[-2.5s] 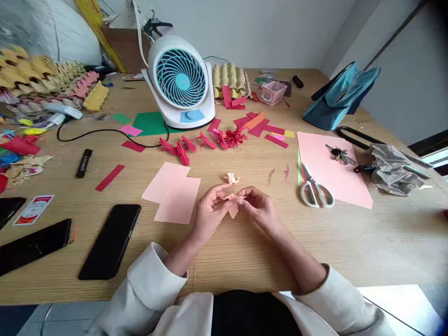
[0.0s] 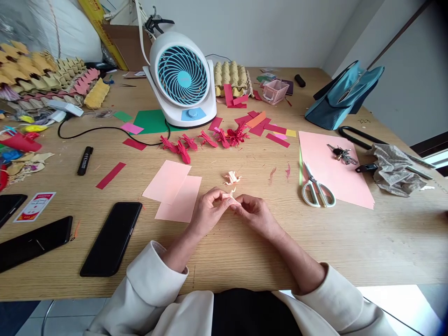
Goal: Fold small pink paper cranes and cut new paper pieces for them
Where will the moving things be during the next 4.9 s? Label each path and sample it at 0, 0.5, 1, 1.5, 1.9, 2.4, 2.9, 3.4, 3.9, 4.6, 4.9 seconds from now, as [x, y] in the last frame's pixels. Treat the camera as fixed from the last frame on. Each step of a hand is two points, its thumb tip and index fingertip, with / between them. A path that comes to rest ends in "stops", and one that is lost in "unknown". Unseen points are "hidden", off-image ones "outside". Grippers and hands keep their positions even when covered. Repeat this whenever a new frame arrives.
partly folded pink paper crane: [232, 199] [232, 196] [232, 199] [231, 201] [228, 200] [226, 199] [225, 205] [226, 202] stops
right hand: [232, 206]/[233, 211] [244, 201]/[232, 194] [234, 201]/[237, 206] [233, 203]/[238, 209] [230, 205]/[234, 212] [230, 212]/[238, 219] [233, 214]/[224, 209] [230, 218]/[223, 217] [230, 215]/[225, 211] [229, 210]/[230, 212] [228, 208]/[231, 214]

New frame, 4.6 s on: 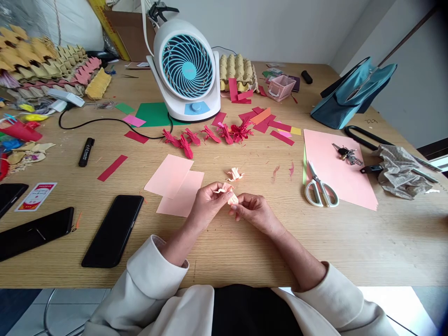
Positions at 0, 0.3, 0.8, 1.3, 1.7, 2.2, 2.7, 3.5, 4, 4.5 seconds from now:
partly folded pink paper crane: [230, 195] [230, 195] [230, 195] [230, 194] [230, 195] [233, 195] [237, 195] stops
left hand: [234, 192]/[231, 194] [234, 192]/[231, 194] [234, 192]/[231, 194] [233, 192]/[230, 194] [232, 191]/[228, 194] [234, 193]/[229, 198] [233, 195]/[229, 200] [230, 198]/[236, 199] [229, 199]/[237, 199] [230, 201]/[241, 200]
right hand: [231, 206]/[232, 209] [231, 205]/[233, 210] [233, 205]/[234, 211] [234, 202]/[233, 210] [238, 197]/[233, 208] [235, 199]/[238, 203] [244, 193]/[243, 196] [246, 193]/[244, 192] [245, 193]/[243, 199] [246, 192]/[249, 201]

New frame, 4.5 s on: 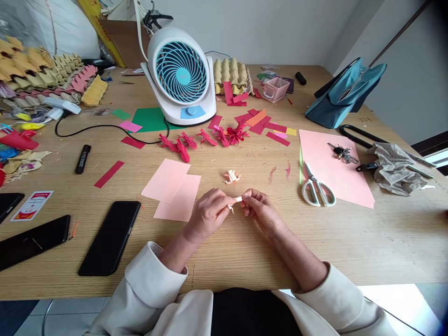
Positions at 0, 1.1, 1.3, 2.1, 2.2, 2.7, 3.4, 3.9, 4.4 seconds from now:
left hand: [227, 204]/[237, 202] [221, 192]/[223, 189] [230, 196]/[226, 194] [230, 199]/[231, 197] [231, 199]/[231, 200] [231, 201]/[230, 204] [233, 200]/[230, 207] [232, 202]/[237, 202] [230, 202]/[232, 204]
right hand: [242, 195]/[245, 204] [240, 198]/[244, 196] [239, 200]/[242, 198] [234, 202]/[235, 199] [235, 202]/[235, 199] [235, 204]/[234, 205] [231, 205]/[233, 206] [235, 199]/[236, 204] [235, 203]/[235, 205]

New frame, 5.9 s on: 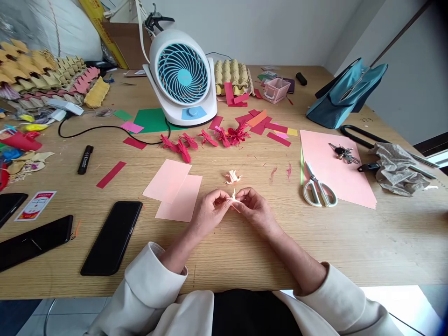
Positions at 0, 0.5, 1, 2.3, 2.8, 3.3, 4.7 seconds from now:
left hand: [232, 200]/[230, 205] [231, 201]/[229, 198] [235, 199]/[228, 200] [233, 201]/[236, 198] [235, 200]/[238, 199] [237, 201]/[231, 201] [232, 202]/[236, 204]
right hand: [234, 203]/[238, 198] [235, 199]/[237, 205] [240, 195]/[241, 199] [237, 198]/[237, 200] stops

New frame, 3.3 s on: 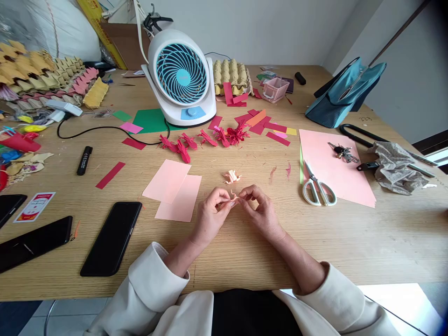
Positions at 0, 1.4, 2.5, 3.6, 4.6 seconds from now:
left hand: [236, 201]/[230, 201] [231, 202]/[235, 203] [230, 202]/[234, 202] [232, 196]/[230, 190] [233, 201]/[231, 204]

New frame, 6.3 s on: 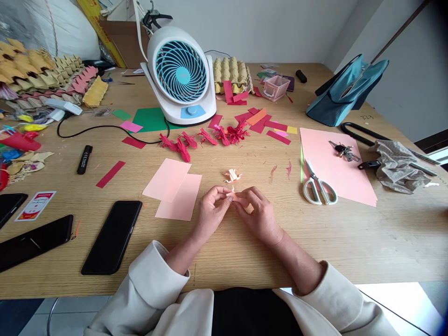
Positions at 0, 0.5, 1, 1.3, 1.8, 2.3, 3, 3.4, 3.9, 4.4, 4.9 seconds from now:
partly folded pink paper crane: [232, 196] [232, 197] [230, 198] [231, 198] [236, 194] [245, 184] [242, 188] stops
small folded pink paper crane: [232, 175] [232, 175] [232, 175] [232, 175] [232, 175] [231, 177] [236, 187] [237, 188] stops
left hand: [233, 196]/[231, 194] [232, 196]/[231, 201] [231, 194]/[228, 202] [231, 194]/[229, 202] [224, 185]/[229, 182] [231, 180]/[235, 180] [234, 187]/[240, 182] [236, 190]/[243, 186] stops
right hand: [237, 202]/[234, 199] [238, 203]/[231, 197] [236, 204]/[229, 197] [237, 203]/[229, 197] [243, 198]/[236, 192] [250, 189]/[246, 184] [248, 192]/[243, 188] stops

